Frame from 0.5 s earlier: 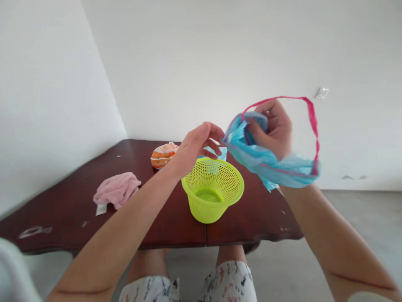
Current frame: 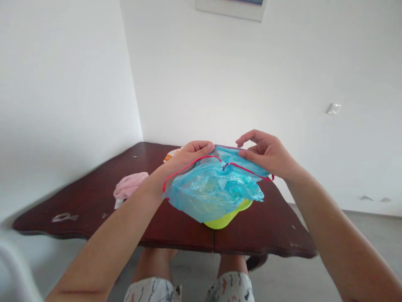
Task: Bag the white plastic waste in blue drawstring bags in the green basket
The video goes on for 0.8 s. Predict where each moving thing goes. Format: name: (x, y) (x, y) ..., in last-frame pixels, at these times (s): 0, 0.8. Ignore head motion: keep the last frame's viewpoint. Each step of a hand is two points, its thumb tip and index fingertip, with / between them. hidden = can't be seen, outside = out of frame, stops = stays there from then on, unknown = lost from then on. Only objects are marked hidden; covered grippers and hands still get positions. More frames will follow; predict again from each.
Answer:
blue drawstring bag with red string: (214, 185) (233, 184)
left hand: (219, 145)/(212, 157) (243, 123)/(231, 142)
right hand: (236, 154)/(238, 145) (243, 189)/(240, 185)

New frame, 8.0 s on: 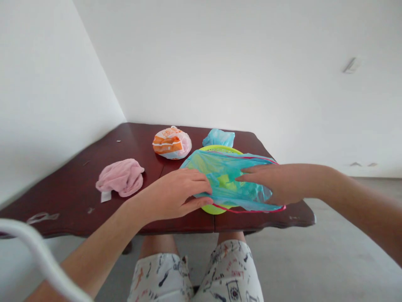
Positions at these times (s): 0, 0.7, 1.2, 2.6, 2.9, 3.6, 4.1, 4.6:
blue drawstring bag with red string: (229, 180) (223, 173) (223, 170) (221, 170) (220, 170) (218, 169) (220, 175) (219, 175)
left hand: (211, 202)/(209, 199) (198, 162)/(192, 160) (201, 156)/(200, 152) (212, 144)/(210, 145) (212, 141)/(211, 143) unknown
right hand: (262, 193)/(238, 178) (253, 167)/(241, 166) (235, 155)/(233, 150) (228, 155)/(228, 140) (229, 155)/(228, 139) (229, 153)/(227, 146) (227, 152)/(228, 154) (240, 149)/(239, 154)

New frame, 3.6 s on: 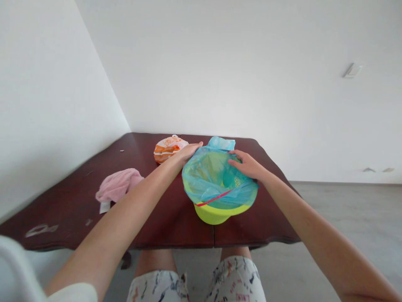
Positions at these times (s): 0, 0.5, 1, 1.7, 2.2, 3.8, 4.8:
blue drawstring bag with red string: (219, 178) (220, 184) (219, 184) (224, 184) (220, 188) hidden (218, 191)
right hand: (228, 161)/(226, 155) (226, 160)/(228, 163) (239, 158)/(239, 162) (261, 197)/(257, 195) (247, 215)/(241, 213) unknown

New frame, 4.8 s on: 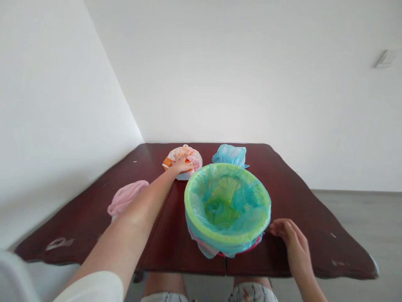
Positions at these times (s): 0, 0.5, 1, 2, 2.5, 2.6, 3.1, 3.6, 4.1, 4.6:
blue drawstring bag with red string: (227, 208) (227, 208) (227, 208) (227, 208) (227, 208) (227, 208) (226, 210) (225, 207) (220, 209) (219, 214)
white and orange plastic bag: hidden hidden (210, 129) (223, 185) (228, 208) (228, 207) (226, 211) stops
right hand: (285, 221)/(275, 224) (272, 222)/(266, 230) (274, 221)/(268, 229) (274, 222)/(267, 230) (270, 223)/(266, 233) (272, 225)/(267, 234) (256, 251)/(248, 247) (265, 249)/(264, 254) (256, 251)/(256, 252) (257, 250)/(259, 259)

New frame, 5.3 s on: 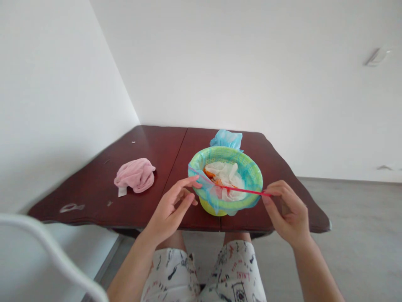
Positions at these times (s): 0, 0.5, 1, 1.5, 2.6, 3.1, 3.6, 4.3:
left hand: (193, 196)/(198, 179) (209, 196)/(217, 183) (202, 197)/(206, 195) (204, 195)/(210, 197) (204, 152)/(207, 165) (216, 150)/(215, 155) (221, 147)/(216, 142) (209, 155)/(204, 153)
right hand: (264, 197)/(263, 198) (286, 199)/(276, 197) unknown

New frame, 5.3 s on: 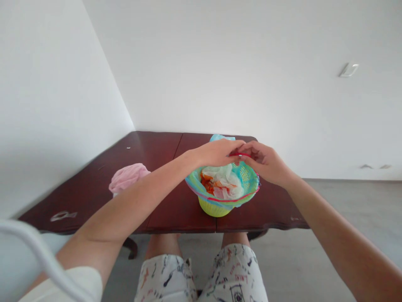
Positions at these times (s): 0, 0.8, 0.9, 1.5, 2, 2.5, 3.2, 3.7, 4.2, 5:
blue drawstring bag with red string: (223, 182) (221, 173) (221, 174) (218, 174) (233, 168) (240, 168) (246, 175) (254, 189) (248, 185) (241, 179)
left hand: (242, 161)/(242, 160) (230, 117)/(230, 123) (231, 119)/(231, 125) (227, 121)/(229, 123) (216, 108)/(212, 116) (192, 107)/(194, 113) (230, 105)/(232, 98) (289, 174)/(291, 140) (276, 133)/(264, 150) (244, 120)/(244, 135)
right hand: (239, 157)/(240, 154) (261, 195)/(249, 186) (251, 193)/(231, 183) (243, 188)/(237, 195) (279, 158)/(298, 171) (299, 134)/(298, 142) (284, 135)/(288, 129) (266, 134)/(252, 135) (265, 138)/(260, 129) (262, 155)/(262, 163)

